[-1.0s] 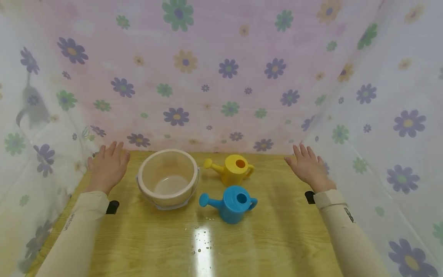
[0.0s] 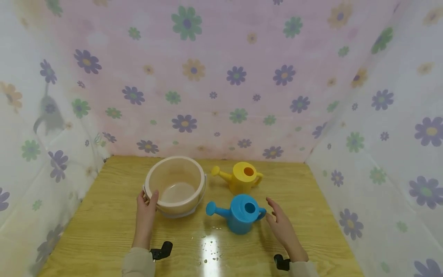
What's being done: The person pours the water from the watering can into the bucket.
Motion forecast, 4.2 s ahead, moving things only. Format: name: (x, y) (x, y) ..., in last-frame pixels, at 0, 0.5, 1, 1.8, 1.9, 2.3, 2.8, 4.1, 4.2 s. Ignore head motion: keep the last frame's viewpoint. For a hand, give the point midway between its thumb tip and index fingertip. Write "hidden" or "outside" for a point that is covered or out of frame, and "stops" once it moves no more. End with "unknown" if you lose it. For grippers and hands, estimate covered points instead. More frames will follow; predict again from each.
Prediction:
blue watering can: (242, 214) (241, 215) (240, 216) (246, 206) (244, 205) (237, 203) (231, 205) (228, 210) (228, 210)
left hand: (151, 190) (154, 196) (160, 206) (152, 197) (151, 198) (150, 199) (156, 197) stops
right hand: (271, 205) (261, 217) (262, 222) (270, 214) (267, 212) (261, 207) (254, 206) (247, 209) (248, 210)

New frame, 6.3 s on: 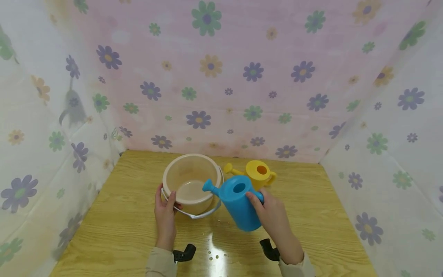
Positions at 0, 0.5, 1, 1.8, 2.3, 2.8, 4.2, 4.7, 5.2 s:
right hand: (257, 201) (255, 197) (253, 194) (251, 190) (250, 187) stops

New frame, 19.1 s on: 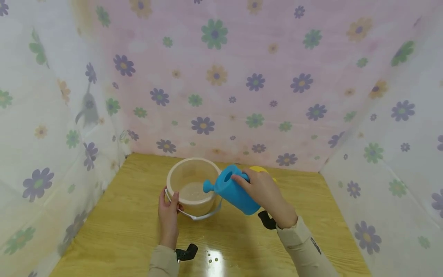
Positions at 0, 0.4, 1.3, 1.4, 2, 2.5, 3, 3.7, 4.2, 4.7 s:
blue watering can: (237, 190) (237, 189) (238, 186) (238, 186) (238, 184) (238, 184) (238, 185) (239, 190) (235, 201) (246, 200)
right hand: (243, 182) (243, 182) (238, 170) (238, 169) (238, 168) (239, 167) (241, 171) (254, 186) (254, 196) (267, 202)

